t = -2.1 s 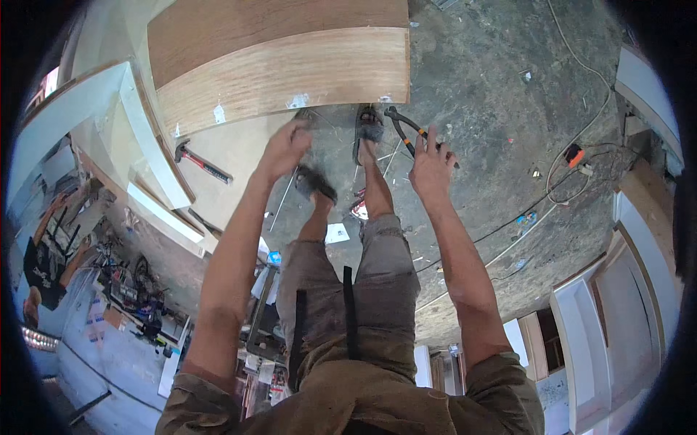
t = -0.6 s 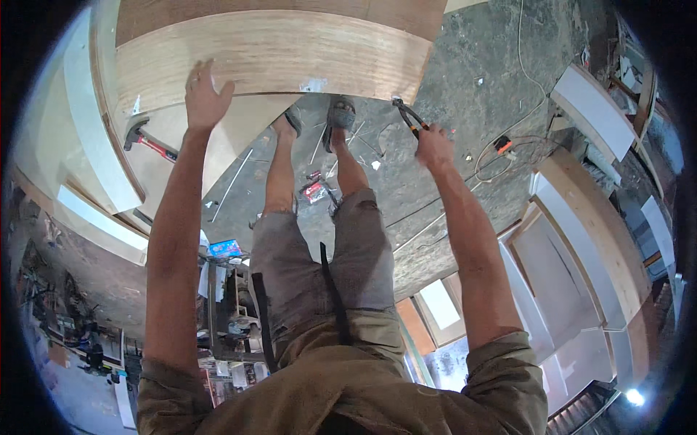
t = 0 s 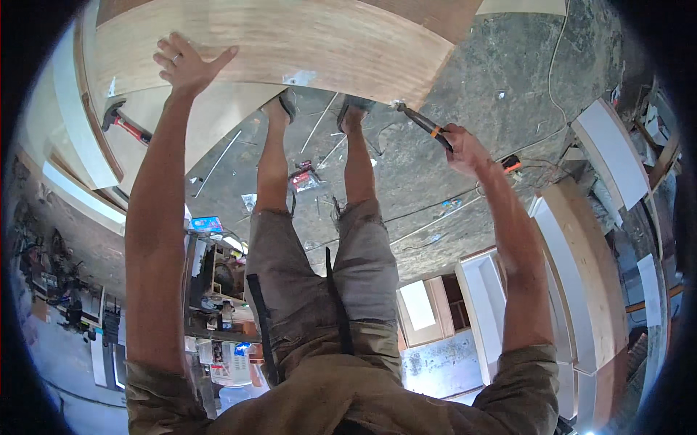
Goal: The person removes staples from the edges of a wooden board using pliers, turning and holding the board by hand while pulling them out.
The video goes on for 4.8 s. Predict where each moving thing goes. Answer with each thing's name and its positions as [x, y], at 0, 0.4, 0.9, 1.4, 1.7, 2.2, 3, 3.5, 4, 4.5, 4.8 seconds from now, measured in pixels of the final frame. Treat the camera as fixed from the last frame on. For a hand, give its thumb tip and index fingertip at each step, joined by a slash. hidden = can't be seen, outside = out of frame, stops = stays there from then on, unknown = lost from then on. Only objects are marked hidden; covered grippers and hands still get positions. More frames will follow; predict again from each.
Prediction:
black pliers with orange bands: [429, 127] [432, 120] [444, 156] [428, 145] [427, 143] [403, 130] [400, 114] [427, 106] [488, 104] [438, 130] [348, 106]
left hand: [235, 47]/[174, 31] [224, 52]/[164, 36] [220, 48]/[170, 30] [400, 103]/[395, 105] [383, 97]/[386, 100] [363, 115]/[359, 110] [249, 49]/[223, 19] [245, 51]/[217, 23] [251, 45]/[224, 26] [374, 142]/[371, 138] [262, 113]/[260, 112]
right hand: [453, 144]/[443, 134] [455, 132]/[444, 121] [438, 175]/[438, 156] [421, 167]/[423, 149] [421, 166]/[421, 148] [416, 160]/[417, 131] [402, 131]/[410, 126] [456, 120]/[444, 108] [482, 122]/[479, 111] [443, 156]/[437, 143] [365, 128]/[360, 115]

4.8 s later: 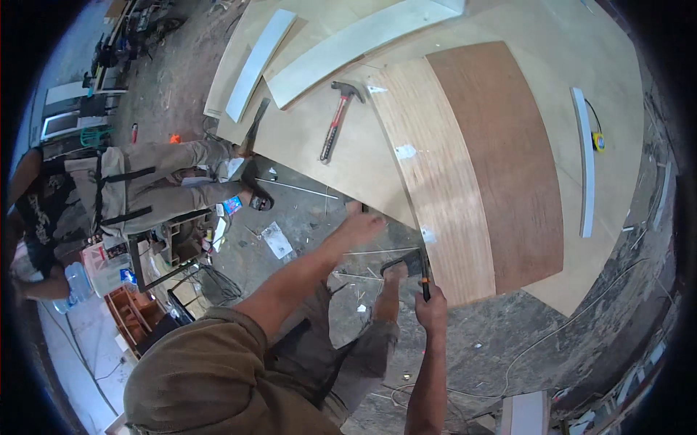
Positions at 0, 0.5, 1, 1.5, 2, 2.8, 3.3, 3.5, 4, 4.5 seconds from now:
black pliers with orange bands: [425, 275] [374, 290] [414, 304] [480, 327] [468, 375] [473, 368] [476, 365] [457, 367] [439, 369] [471, 352]
wooden board with one white face: [470, 169] [483, 175] [500, 182] [541, 169] [576, 203] [559, 245] [563, 256] [566, 259] [544, 262] [529, 240]
left hand: [384, 221]/[380, 217] [423, 171]/[420, 173] [435, 175]/[429, 192] [577, 130]/[549, 150] [571, 127]/[578, 99] [565, 177]/[539, 135] [545, 191]/[516, 173] [554, 197]/[530, 183] [524, 200]/[502, 190] [507, 165]/[486, 154]
right hand: [420, 294]/[424, 285] [362, 286]/[368, 281] [401, 317]/[403, 311] [465, 342]/[468, 332] [451, 374]/[456, 368] [414, 362]/[414, 362] [467, 366]/[458, 367] [449, 368]/[442, 367] [427, 372]/[430, 367] [457, 360]/[461, 353]

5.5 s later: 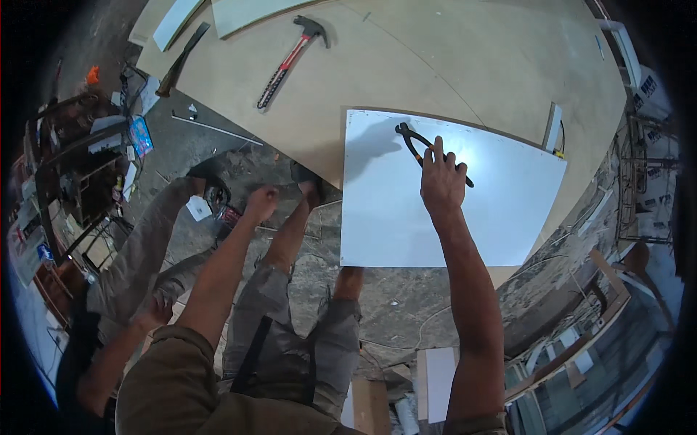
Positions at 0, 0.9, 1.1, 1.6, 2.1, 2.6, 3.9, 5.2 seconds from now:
black pliers with orange bands: [427, 150] [400, 122] [414, 127] [404, 133] [403, 150] [400, 173] [390, 146] [412, 146]
left hand: [274, 191]/[272, 186] [259, 188]/[259, 188] [259, 202]/[259, 203] [265, 154]/[264, 154] [254, 163]/[254, 162] [287, 170]/[284, 165] [205, 163]/[208, 164] [243, 166]/[245, 164]
right hand: [430, 167]/[433, 150] [403, 133]/[408, 132] [413, 139]/[419, 135] [406, 141]/[408, 143] [410, 173]/[409, 173] [411, 203]/[406, 177] [400, 165]/[404, 167] [421, 159]/[417, 154]

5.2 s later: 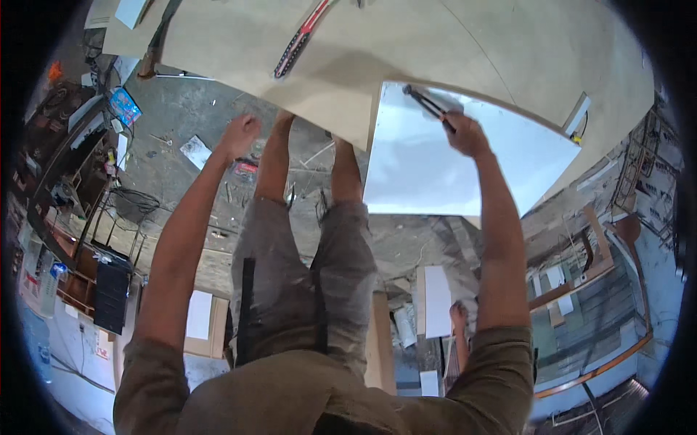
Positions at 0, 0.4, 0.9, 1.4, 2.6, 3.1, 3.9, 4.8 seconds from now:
black pliers with orange bands: [432, 109] [415, 110] [405, 113] [439, 129] [468, 125] [477, 117] [480, 115] [485, 118]
left hand: [252, 129]/[253, 126] [314, 117]/[310, 113] [336, 142]/[333, 138] [286, 122]/[284, 114] [379, 81]/[383, 75] [326, 91]/[332, 84] [309, 85]/[309, 81] [318, 87]/[320, 84]
right hand: [440, 123]/[436, 117] [426, 130]/[425, 128] [407, 125]/[415, 110] [431, 156]/[426, 143] [469, 141]/[477, 124] [481, 134]/[484, 113] [483, 134]/[486, 120] [495, 130]/[494, 123]

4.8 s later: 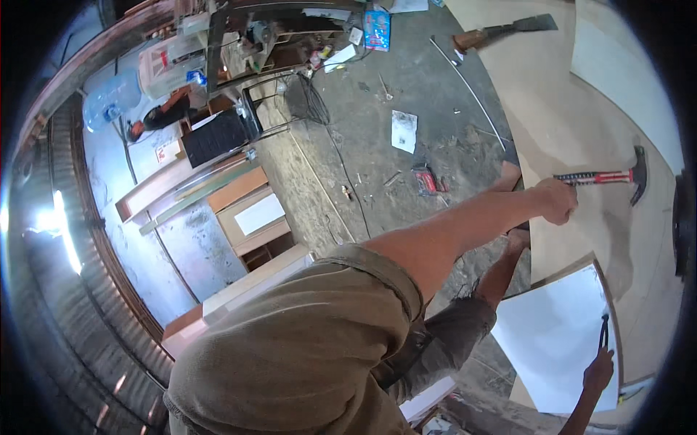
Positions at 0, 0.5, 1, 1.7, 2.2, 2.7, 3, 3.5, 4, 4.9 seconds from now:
left hand: [561, 212]/[562, 209] [554, 201]/[554, 196] [556, 192]/[556, 188] [560, 191]/[554, 190] [558, 192]/[553, 188] [559, 193]/[552, 191] [557, 190]/[551, 190] [560, 190]/[554, 192] [561, 195]/[556, 191] [557, 192]/[553, 189]
right hand: [599, 355]/[603, 349] [595, 356]/[600, 350] [595, 343]/[601, 338] [593, 354]/[600, 348] [595, 354]/[603, 349] [597, 356]/[600, 354] [599, 353]/[600, 353] [580, 355]/[593, 344] [585, 349]/[590, 348] [592, 343]/[596, 341]

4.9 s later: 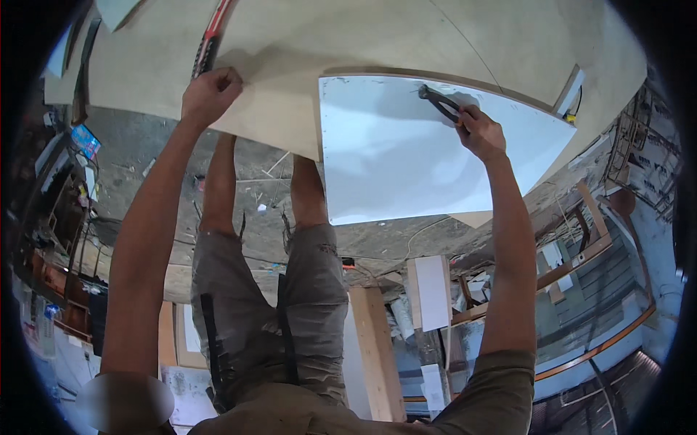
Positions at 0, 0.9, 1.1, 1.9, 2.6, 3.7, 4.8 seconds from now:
black pliers with orange bands: [446, 108] [369, 132] [398, 115] [435, 101] [430, 113] [391, 149] [405, 117]
left hand: [236, 85]/[233, 87] [296, 112]/[298, 92] [309, 109]/[311, 81] [324, 95]/[336, 72] [321, 94]/[332, 71] [352, 102]/[351, 93] [244, 114]/[249, 101]
right hand: [458, 119]/[460, 114] [386, 166]/[379, 150] [419, 147]/[414, 125] [439, 120]/[447, 102] [448, 132]/[449, 127] [403, 173]/[404, 150] [411, 137]/[423, 127]

